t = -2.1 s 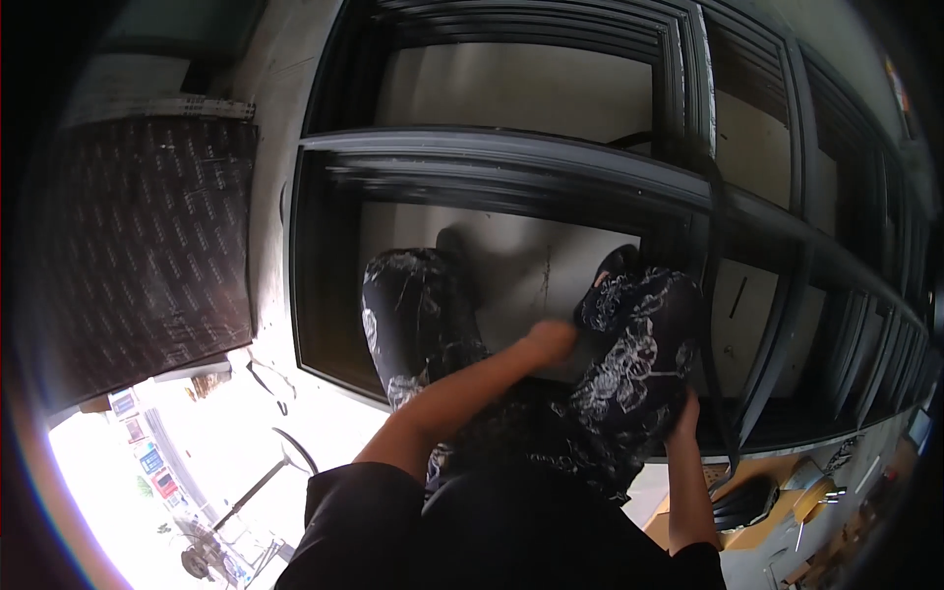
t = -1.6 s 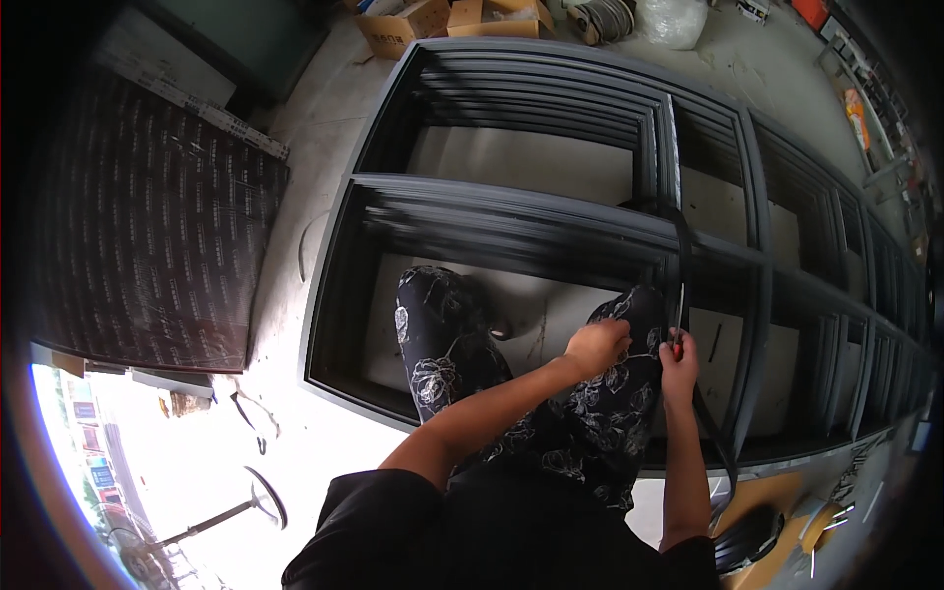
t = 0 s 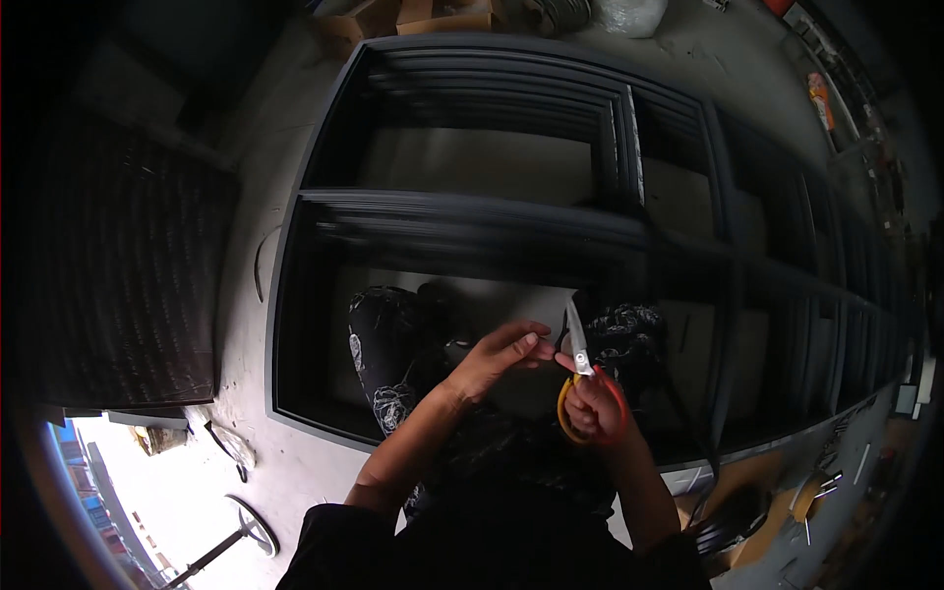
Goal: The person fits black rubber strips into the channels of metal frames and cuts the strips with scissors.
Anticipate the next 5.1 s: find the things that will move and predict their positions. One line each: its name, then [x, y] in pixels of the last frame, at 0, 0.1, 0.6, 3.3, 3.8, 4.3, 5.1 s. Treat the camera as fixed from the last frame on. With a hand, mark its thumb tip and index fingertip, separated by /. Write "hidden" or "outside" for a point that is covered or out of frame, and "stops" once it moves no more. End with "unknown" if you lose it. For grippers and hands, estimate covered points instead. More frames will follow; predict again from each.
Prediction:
scissors with red and yellow handles: [586, 376] [659, 345] [654, 265] hidden hidden hidden [756, 292]
black rubber strip lengths: [649, 243] [649, 243] [645, 242] [500, 230] [504, 240] [514, 223] [575, 251]
left hand: [533, 335]/[547, 332] [530, 322]/[541, 324] [514, 301]/[526, 304] [357, 219]/[350, 224] [355, 222]/[339, 229] [353, 219]/[344, 226] [319, 220]/[327, 220]
right hand: [578, 385]/[560, 362] [651, 336]/[636, 321] [644, 260]/[655, 258] [776, 307]/[777, 294] unknown

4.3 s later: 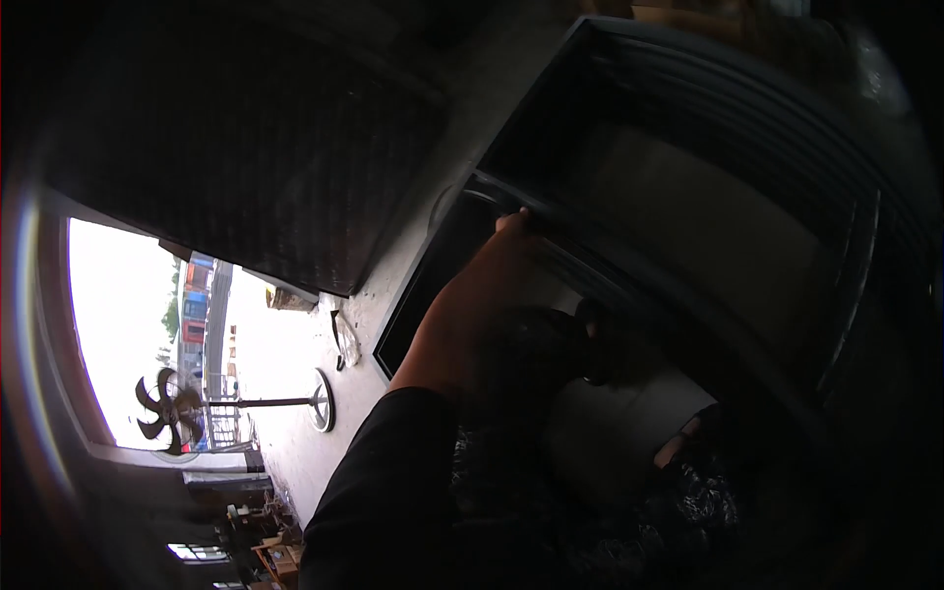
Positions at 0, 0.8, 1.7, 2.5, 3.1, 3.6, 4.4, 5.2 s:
scissors with red and yellow handles: hidden [861, 495] [867, 475] hidden [634, 569] outside [598, 567] [598, 582]
black rubber strip lengths: [671, 295] [730, 362] [723, 368] [698, 458] [585, 548] [615, 493] [577, 497] [561, 465]
left hand: [501, 222]/[493, 224] [466, 212]/[475, 213] [469, 215]/[476, 217] [582, 295]/[593, 263] [596, 563]/[617, 560] [611, 505]/[616, 501] [575, 529]/[597, 501] [596, 538]/[612, 535]
right hand: [872, 463]/[880, 467] [860, 485]/[877, 472] [864, 469]/[877, 465] [801, 565]/[837, 547] [594, 577]/[620, 557] outside/[603, 576] [568, 566]/[586, 549] [569, 582]/[591, 569]

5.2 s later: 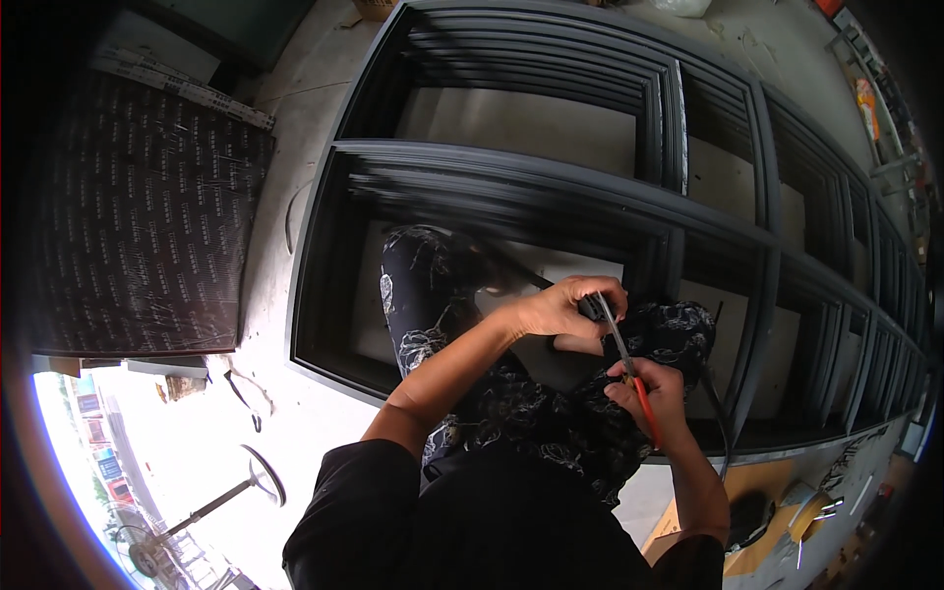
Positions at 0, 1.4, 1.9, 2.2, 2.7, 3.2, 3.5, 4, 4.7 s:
scissors with red and yellow handles: [631, 375] [670, 260] [697, 262] [649, 350] [829, 343] [852, 306] [754, 363] [635, 323] [657, 372]
black rubber strip lengths: [538, 280] [676, 205] [814, 112] [651, 120] [601, 90] [507, 168] [479, 281] [528, 296] [567, 335]
long black rubber strip: hidden [702, 432] [716, 454] [722, 463] [729, 474] [771, 438] [730, 482] [688, 480] [666, 488]
left hand: [602, 333]/[614, 317] [721, 164]/[703, 161] unknown
right hand: [608, 388]/[616, 371] [660, 238]/[705, 228] [655, 238]/[673, 200] [598, 407]/[596, 377] [797, 321]/[822, 285] [852, 308]/[869, 268] [736, 358]/[757, 321] [618, 361]/[632, 316] [631, 415]/[639, 360]

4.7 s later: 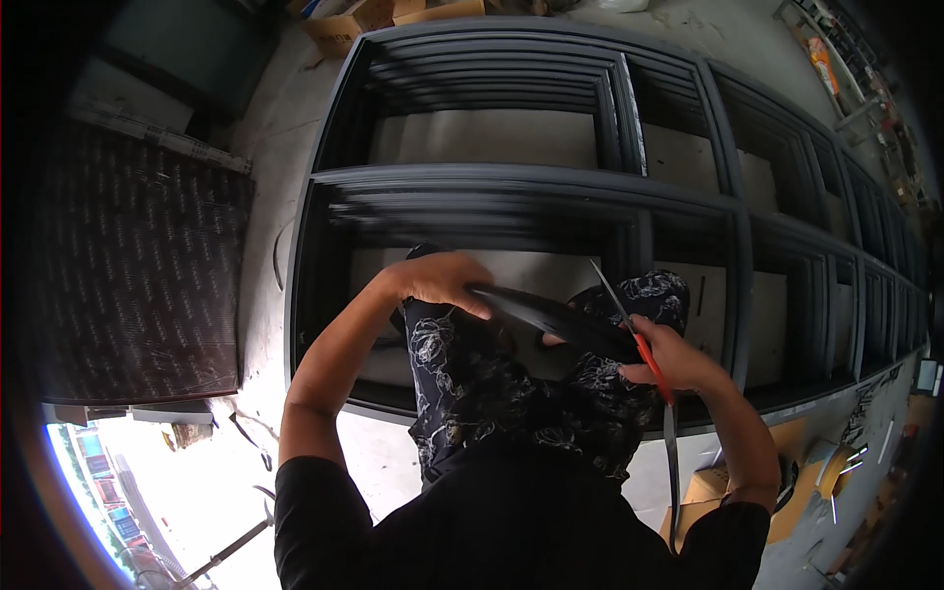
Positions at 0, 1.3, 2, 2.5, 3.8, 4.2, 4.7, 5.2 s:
scissors with red and yellow handles: [637, 336] [581, 406] [557, 397] [557, 394] [577, 368] [673, 402] [695, 463] [632, 453]
black rubber strip lengths: [546, 314] [533, 303] [530, 313] [526, 320] [458, 285] [451, 203] [508, 165] [584, 276]
left hand: [490, 317]/[483, 299] [499, 293]/[542, 271] [506, 297]/[530, 282] [503, 307]/[527, 292] [509, 305]/[523, 292] [430, 220]/[444, 191] [545, 113]/[535, 111] [751, 468]/[759, 477]
right hand: [619, 379]/[619, 328] [595, 389]/[552, 404] [571, 370]/[525, 386] [567, 368]/[526, 385] [573, 343]/[554, 370] [660, 390]/[672, 385] [703, 462]/[709, 462] [631, 455]/[630, 460]

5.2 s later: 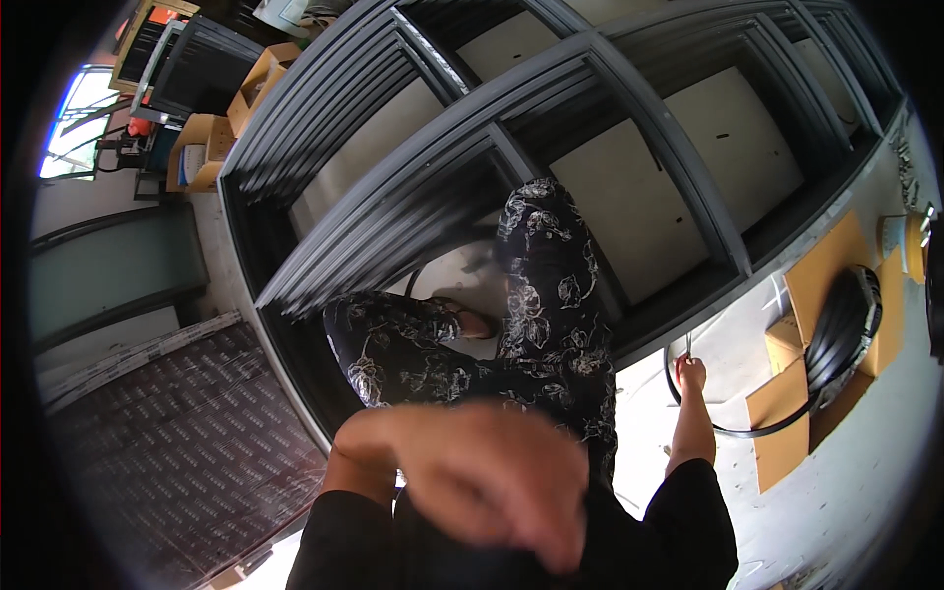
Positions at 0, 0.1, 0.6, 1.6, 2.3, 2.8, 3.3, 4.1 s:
scissors with red and yellow handles: [687, 358] [683, 363] hidden hidden [824, 318] [241, 229] [578, 321] [817, 134]
long black rubber strip: [676, 392] [681, 384] [755, 423] [755, 412] [742, 325] [245, 277] [287, 329] [299, 257]
left hand: [526, 509]/[551, 526] outside [755, 332]/[804, 341] [583, 261]/[595, 245] [626, 299]/[625, 254] [400, 258]/[414, 210] [204, 302]/[214, 296] [211, 313]/[213, 296]
right hand: [686, 362]/[690, 367] [685, 358]/[687, 365] [669, 360]/[663, 363] [673, 366]/[668, 367] [821, 275]/[845, 270] [239, 262]/[224, 215] [554, 318]/[561, 285] [803, 108]/[819, 74]

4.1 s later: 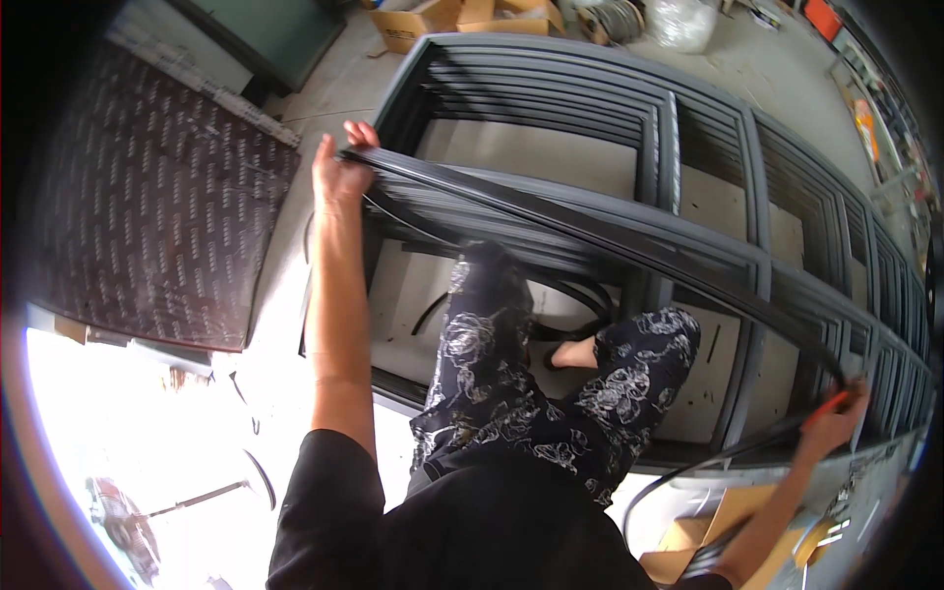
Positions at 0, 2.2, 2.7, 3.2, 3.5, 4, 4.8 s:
scissors with red and yellow handles: [833, 403] [788, 276] [786, 294] [780, 288] [773, 279] [774, 285] [699, 297]
long black rubber strip: [605, 236] [605, 235] [623, 240] [619, 236] [616, 235] [616, 233] [659, 298]
left hand: [328, 137]/[352, 126] [349, 204]/[354, 204] [346, 190]/[350, 195] [343, 188]/[345, 194] [344, 190]/[349, 194] [345, 187]/[351, 193] [658, 318]/[675, 297]
right hand: [836, 387]/[856, 378] [783, 281]/[792, 275] [774, 288]/[785, 282] [772, 285]/[781, 283] [771, 278]/[777, 279] [770, 281]/[777, 282] [676, 320]/[685, 309]

